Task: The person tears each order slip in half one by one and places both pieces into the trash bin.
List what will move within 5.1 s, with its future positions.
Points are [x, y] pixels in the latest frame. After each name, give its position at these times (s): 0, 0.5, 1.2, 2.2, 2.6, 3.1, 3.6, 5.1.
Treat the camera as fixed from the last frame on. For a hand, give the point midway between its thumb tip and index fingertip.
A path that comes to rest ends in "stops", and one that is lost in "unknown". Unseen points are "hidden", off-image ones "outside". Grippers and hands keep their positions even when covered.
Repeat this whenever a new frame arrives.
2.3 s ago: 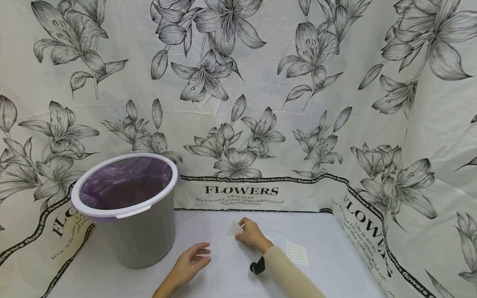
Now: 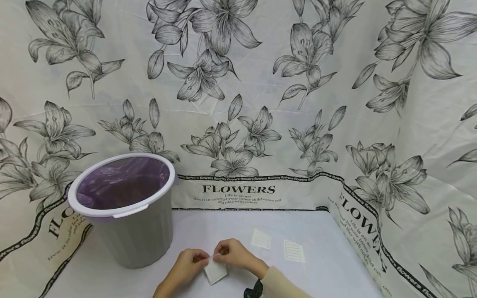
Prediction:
white paper order slip: [215, 271] [214, 273] [212, 282] [216, 280] [214, 283] [209, 283] [210, 276] [218, 273]
left hand: [218, 259] [218, 260] [218, 266] [224, 265] [222, 268] [218, 268] [216, 261] [201, 254]
right hand: [222, 256] [222, 259] [221, 261] [227, 264] [225, 268] [222, 269] [226, 267] [234, 263]

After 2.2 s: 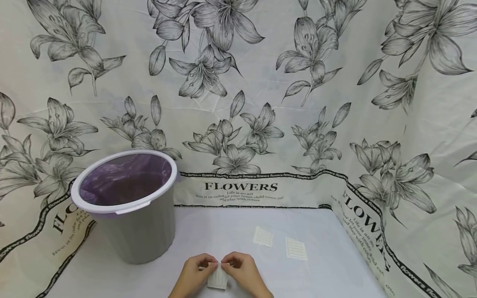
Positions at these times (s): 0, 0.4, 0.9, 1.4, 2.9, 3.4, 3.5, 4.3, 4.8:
white paper order slip: [218, 277] [216, 280] [211, 280] [212, 273] [220, 270] [217, 272] [215, 268] [213, 266] [212, 251]
torn half of white slip: hidden hidden hidden hidden [196, 266] [194, 264] [192, 264] [190, 266] [183, 256]
left hand: [226, 262] [224, 265] [220, 265] [218, 259] [204, 251] [203, 253] [202, 253] [201, 255] [195, 248]
right hand: [229, 262] [227, 265] [224, 267] [228, 264] [236, 261] [231, 263] [230, 262] [227, 256] [226, 242]

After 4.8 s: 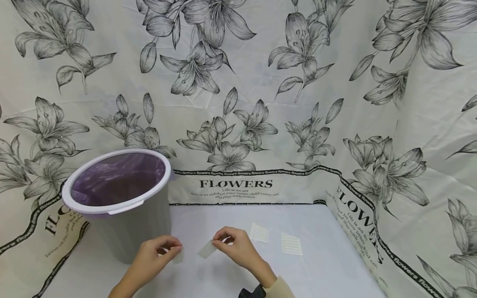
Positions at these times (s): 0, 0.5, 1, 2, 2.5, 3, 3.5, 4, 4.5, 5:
white paper order slip: [207, 249] [196, 235] [175, 218] [156, 194] [147, 181] [145, 183] [153, 176] [152, 180] [146, 181] hidden
torn half of white slip: [177, 255] [167, 242] [152, 223] [116, 199] [100, 188] [106, 185] [111, 182] [114, 189] [109, 189] hidden
left hand: [190, 246] [176, 237] [160, 223] [118, 197] [100, 184] [113, 181] [119, 180] [124, 186] stops
right hand: [221, 239] [208, 226] [191, 210] [166, 186] [157, 173] [155, 175] [163, 169] [160, 173] [156, 171] [153, 171]

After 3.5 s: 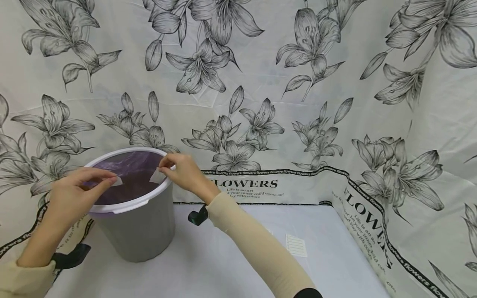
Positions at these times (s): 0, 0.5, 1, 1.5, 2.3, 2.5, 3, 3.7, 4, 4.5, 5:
white paper order slip: [264, 234] [264, 234] [264, 234] [264, 234] [264, 234] [264, 234] [264, 234] [264, 234] [264, 234] [258, 234] [245, 229]
left hand: [123, 179] [128, 185] [123, 184] [126, 185] [165, 228] [181, 239] [221, 257] [236, 262] [238, 265] [238, 263] [234, 253]
right hand: [167, 168] [165, 172] [160, 170] [157, 171] [206, 197] [216, 204] [241, 230] [266, 230] [267, 225] [265, 229] [260, 224]

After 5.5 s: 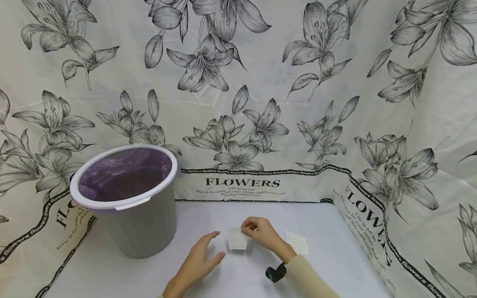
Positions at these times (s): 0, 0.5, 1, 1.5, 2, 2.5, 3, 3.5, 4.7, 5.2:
white paper order slip: [237, 238] [225, 258] [222, 275] [224, 284] [223, 282] [221, 281] [219, 285] [223, 292] [217, 268] [220, 264]
left hand: [230, 241] [231, 239] [231, 252] [231, 259] [230, 259] [230, 259] [228, 261] [229, 261] [220, 247] [215, 244]
right hand: [249, 229] [239, 242] [237, 252] [234, 259] [233, 258] [231, 261] [230, 263] [231, 264] [233, 256] [236, 253]

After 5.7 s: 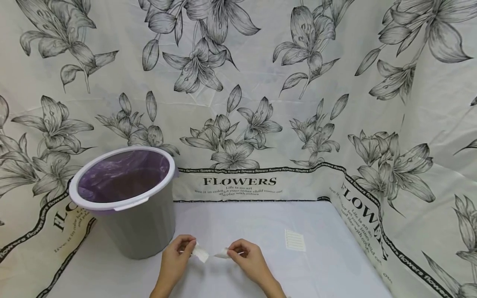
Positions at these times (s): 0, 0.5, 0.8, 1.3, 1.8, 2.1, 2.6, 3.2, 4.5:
white paper order slip: [222, 254] [219, 255] [219, 240] [197, 201] [173, 173] [163, 164] [151, 166] [147, 177] [155, 183]
torn half of white slip: [200, 253] [189, 249] [176, 247] [155, 233] [136, 180] [126, 175] [116, 181] [118, 184] [132, 192]
left hand: [203, 239] [197, 241] [186, 240] [166, 226] [141, 185] [132, 179] [125, 184] [127, 184] [133, 177]
right hand: [235, 249] [233, 243] [226, 230] [204, 190] [182, 165] [169, 155] [158, 160] [153, 168] [165, 166]

